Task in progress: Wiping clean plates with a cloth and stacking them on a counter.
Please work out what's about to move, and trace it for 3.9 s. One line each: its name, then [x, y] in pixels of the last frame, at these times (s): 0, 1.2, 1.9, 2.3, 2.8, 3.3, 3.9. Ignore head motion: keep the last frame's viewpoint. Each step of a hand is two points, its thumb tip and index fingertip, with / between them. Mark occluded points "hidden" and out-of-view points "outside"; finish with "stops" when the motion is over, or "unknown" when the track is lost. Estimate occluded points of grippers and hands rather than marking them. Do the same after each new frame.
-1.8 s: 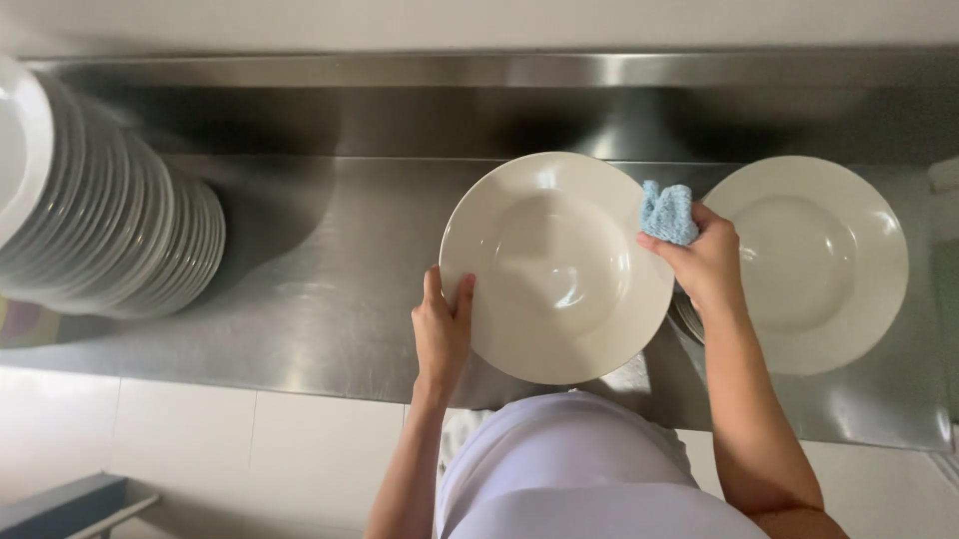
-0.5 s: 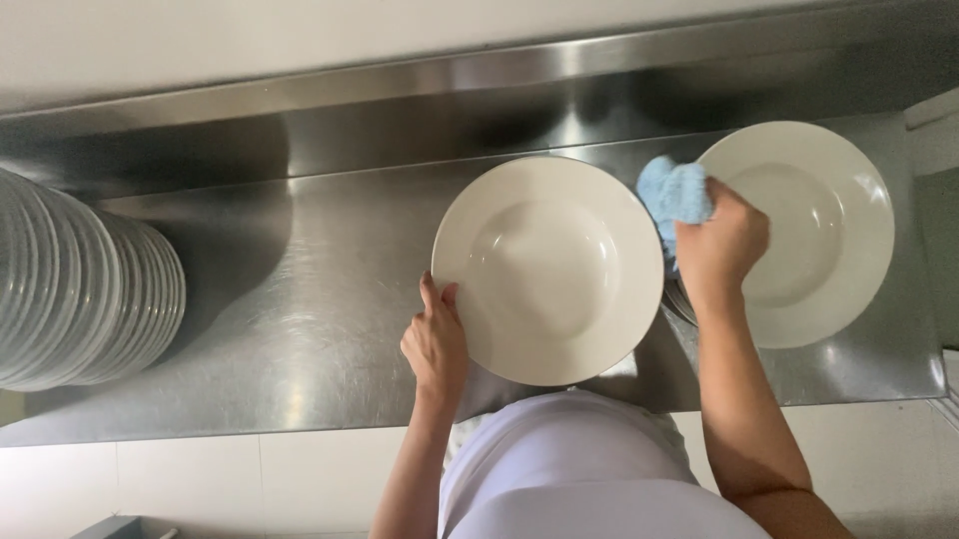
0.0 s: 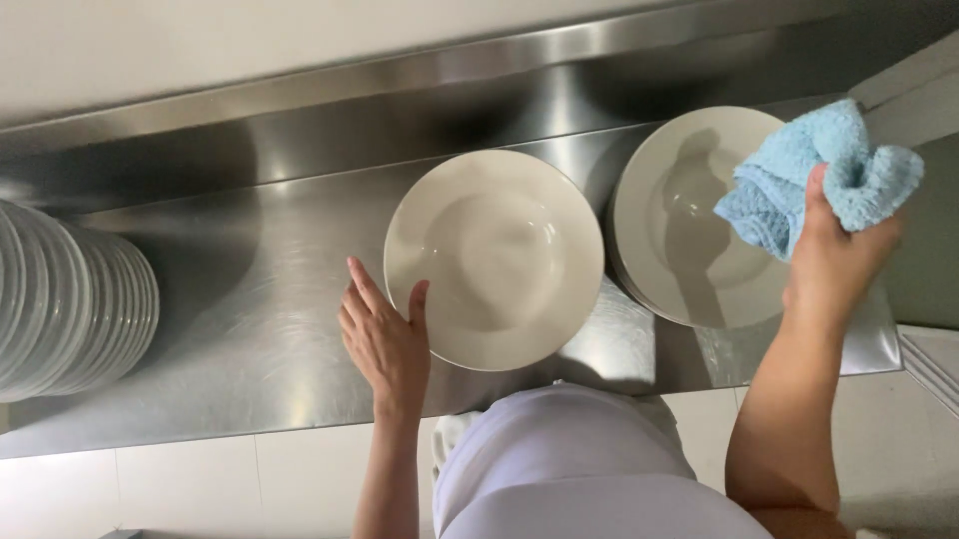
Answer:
light blue cloth: [817, 177] [571, 288] [566, 280] [571, 292] [553, 296] [561, 244] [607, 199]
white deep plate: [716, 217] [623, 209] [681, 228] [735, 229] [680, 234] [631, 233] [646, 230]
left hand: [423, 280]/[346, 265] [521, 268]/[491, 220] [547, 266]/[521, 241] [564, 266]/[531, 225] [560, 276]/[511, 220] [546, 300]/[506, 214] [560, 303]/[521, 211]
right hand: [814, 171]/[834, 163] [575, 314]/[572, 271] [571, 321]/[579, 248] [572, 356]/[558, 278] [554, 339]/[554, 268] [559, 281]/[563, 234] [573, 247]/[583, 194]

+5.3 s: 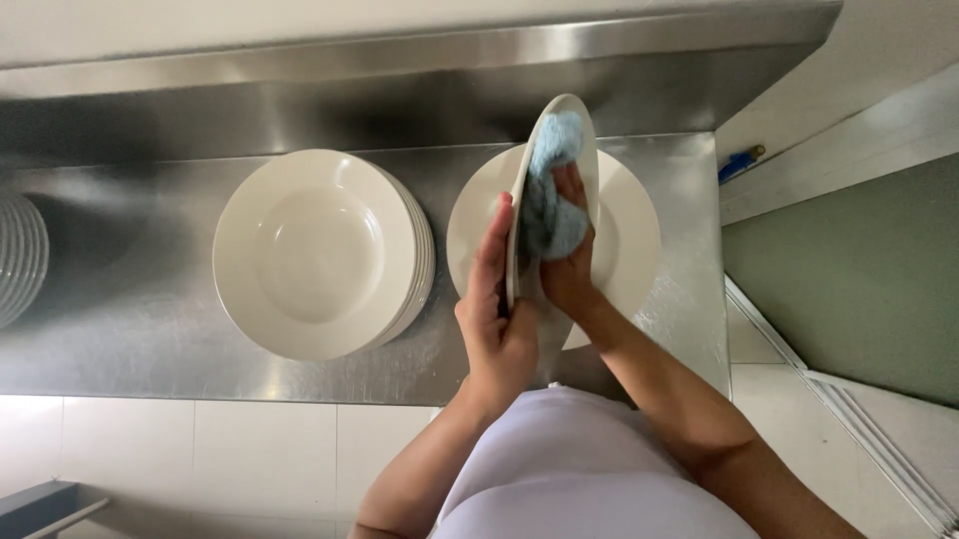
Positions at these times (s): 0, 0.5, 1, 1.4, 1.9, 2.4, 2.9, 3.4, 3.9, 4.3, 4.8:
light blue cloth: [551, 187] [544, 227] [583, 232] [536, 330] [565, 334] [656, 284] [650, 187] [541, 269] [600, 210] [627, 199] [622, 209]
white deep plate: [551, 220] [550, 221] [534, 234] [534, 239] [523, 263] [569, 309] [567, 273] [562, 238] [558, 241] [574, 240] [574, 237]
left hand: [513, 305]/[501, 209] [509, 301]/[492, 208] [494, 299]/[471, 202] [490, 288]/[466, 199] [472, 285]/[434, 186] [547, 313]/[516, 227] [535, 296]/[524, 287] [511, 276]/[508, 267] [512, 264]/[509, 284] [521, 271]/[515, 289] [521, 269]/[518, 285]
right hand: [547, 201]/[560, 159] [544, 253]/[547, 208] [578, 268]/[587, 210] [549, 363]/[532, 304] [557, 363]/[555, 317] [641, 309]/[621, 280] [628, 240]/[606, 192] [510, 296]/[518, 263] [503, 326]/[505, 291] [603, 227]/[616, 190] [536, 331]/[540, 263]

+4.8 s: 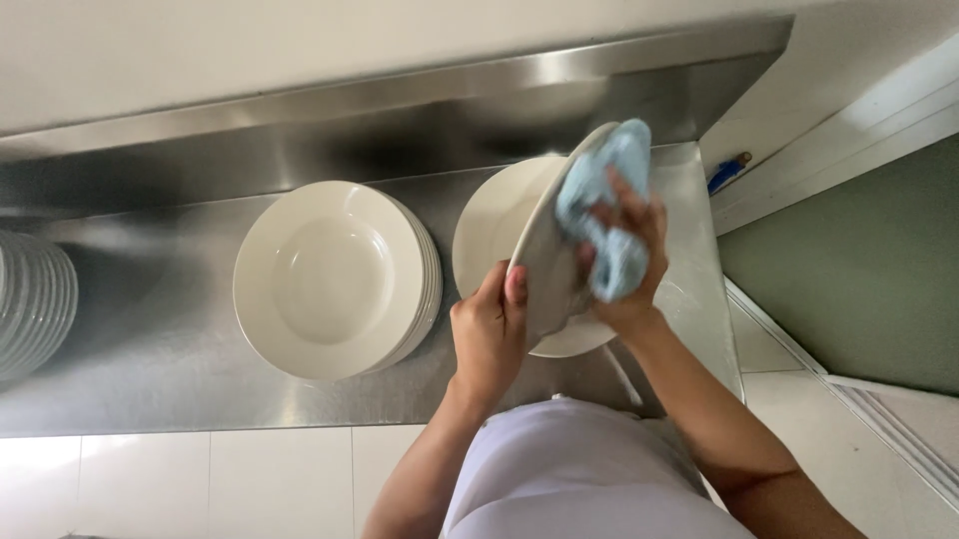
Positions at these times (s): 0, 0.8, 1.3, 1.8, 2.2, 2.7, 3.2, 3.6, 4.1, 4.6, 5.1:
light blue cloth: [607, 207] [634, 179] [627, 183] [603, 208] [626, 161] [568, 215] [587, 203] [565, 234] [595, 224] [603, 226] [594, 254]
white deep plate: [566, 237] [551, 235] [548, 235] [549, 238] [559, 263] [553, 261] [544, 240] [531, 225] [538, 234] stops
left hand: [519, 270]/[519, 286] [500, 270]/[502, 292] [496, 268]/[498, 296] [525, 291]/[511, 286] [533, 339]/[520, 329] [557, 309]/[544, 268] [532, 273]/[524, 285] [516, 270]/[518, 264] [527, 272]/[523, 277] [528, 267]/[525, 278] [519, 261]/[515, 272]
right hand: [536, 325]/[535, 262] [622, 191]/[617, 175] [612, 205]/[611, 179] [573, 255]/[581, 200] [587, 188]/[604, 139] [516, 263]/[544, 208] [563, 266]/[570, 188] [547, 308]/[541, 248] [589, 204]/[587, 173] [611, 217]/[588, 207] [605, 240]/[576, 229]

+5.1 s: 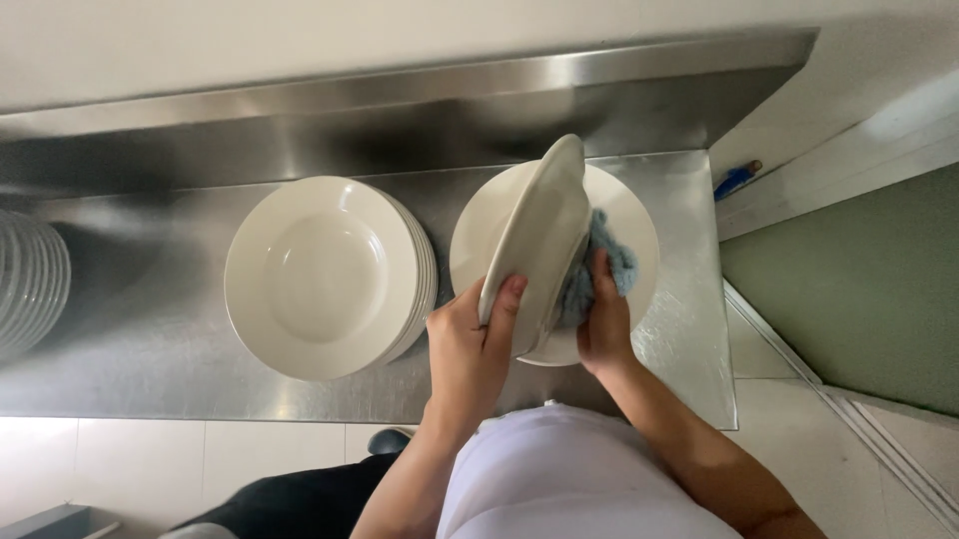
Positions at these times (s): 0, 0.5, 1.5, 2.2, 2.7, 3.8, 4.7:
light blue cloth: [598, 266] [586, 332] hidden [618, 240] [617, 271] [741, 285] [689, 274]
white deep plate: [538, 247] [560, 263] [479, 348] [459, 280] [479, 283] [317, 272] [317, 272]
left hand: [522, 279]/[517, 287] [538, 303]/[532, 296] [333, 463]/[315, 395] [351, 295]/[350, 317] [377, 282]/[365, 319] [389, 291]/[356, 275] [490, 282]/[449, 246]
right hand: [611, 255]/[581, 239] [633, 293]/[594, 288] [605, 285]/[562, 240] [574, 239]/[589, 231] [574, 259]/[607, 266] [710, 274]/[782, 241] [670, 279]/[697, 246]

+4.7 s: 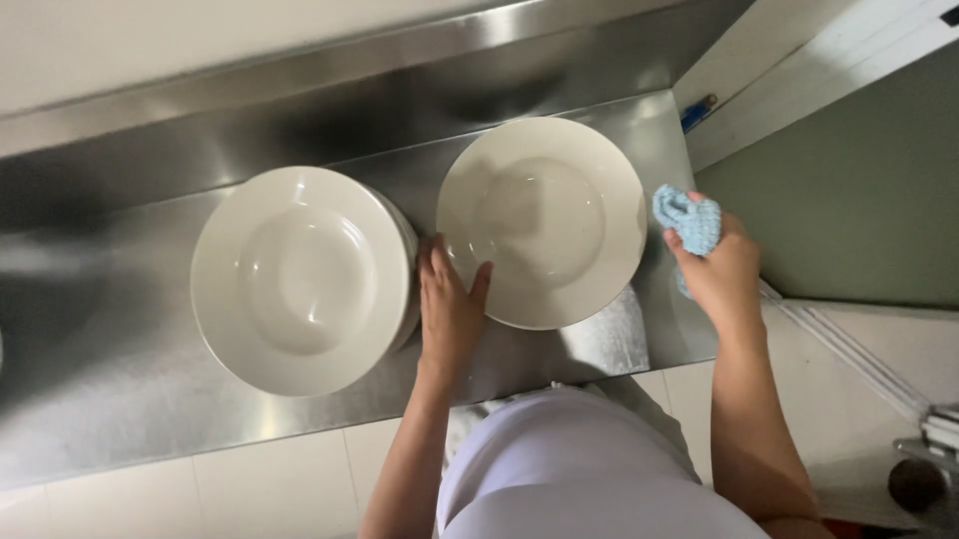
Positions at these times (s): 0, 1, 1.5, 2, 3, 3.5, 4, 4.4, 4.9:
light blue cloth: [686, 225] [661, 225] [662, 227] [664, 208] [535, 240] [536, 221] [533, 177] [521, 173] [527, 160]
white deep plate: [541, 223] [542, 236] [545, 226] [506, 235] [529, 219] [540, 223] [534, 223] [533, 218] [539, 215]
left hand: [487, 265]/[438, 234] [480, 278]/[452, 267] [510, 279]/[457, 244] [483, 288]/[412, 229] [512, 240]/[472, 191] [528, 245]/[487, 192] [514, 245]/[479, 193] [508, 243]/[474, 191] [517, 242]/[485, 190]
right hand: [668, 232]/[690, 195] [642, 231]/[653, 198] [644, 227]/[653, 198] [634, 222]/[656, 170] [557, 265]/[528, 272] [559, 238]/[515, 224] [529, 202]/[521, 165] [519, 218]/[523, 164] [519, 201]/[509, 171]

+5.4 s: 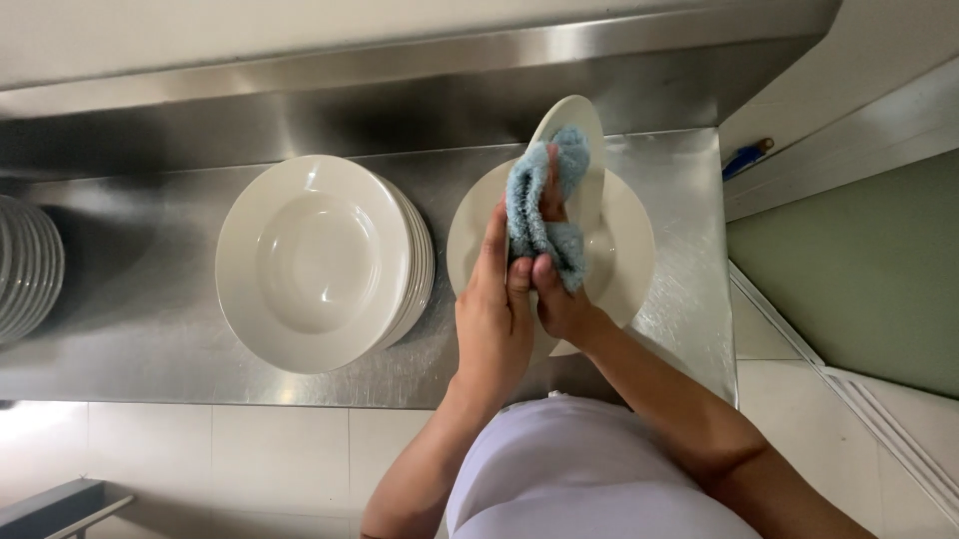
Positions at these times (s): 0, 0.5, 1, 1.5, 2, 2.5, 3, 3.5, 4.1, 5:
light blue cloth: [545, 207] [567, 188] [575, 216] [560, 288] [565, 292] [599, 231] [546, 327] [629, 317] [698, 226] [683, 100]
white deep plate: [556, 223] [558, 225] [570, 215] [569, 216] [574, 219] [556, 222] [543, 222] [543, 246] [590, 244] [611, 180]
left hand: [521, 256]/[500, 201] [529, 248]/[509, 187] [540, 235]/[523, 174] [529, 225]/[518, 167] [535, 225]/[527, 171] [509, 222]/[497, 173] [501, 220]/[480, 172] [523, 243]/[457, 185] [562, 261]/[500, 174] [591, 212]/[574, 232]
right hand: [540, 266]/[543, 182] [575, 210]/[562, 182] [556, 240]/[561, 208] [549, 341]/[544, 268] [541, 327]/[554, 269] [568, 253]/[606, 202] [528, 357]/[541, 295] [608, 340]/[604, 290] [683, 261]/[653, 217] [648, 158]/[638, 93]

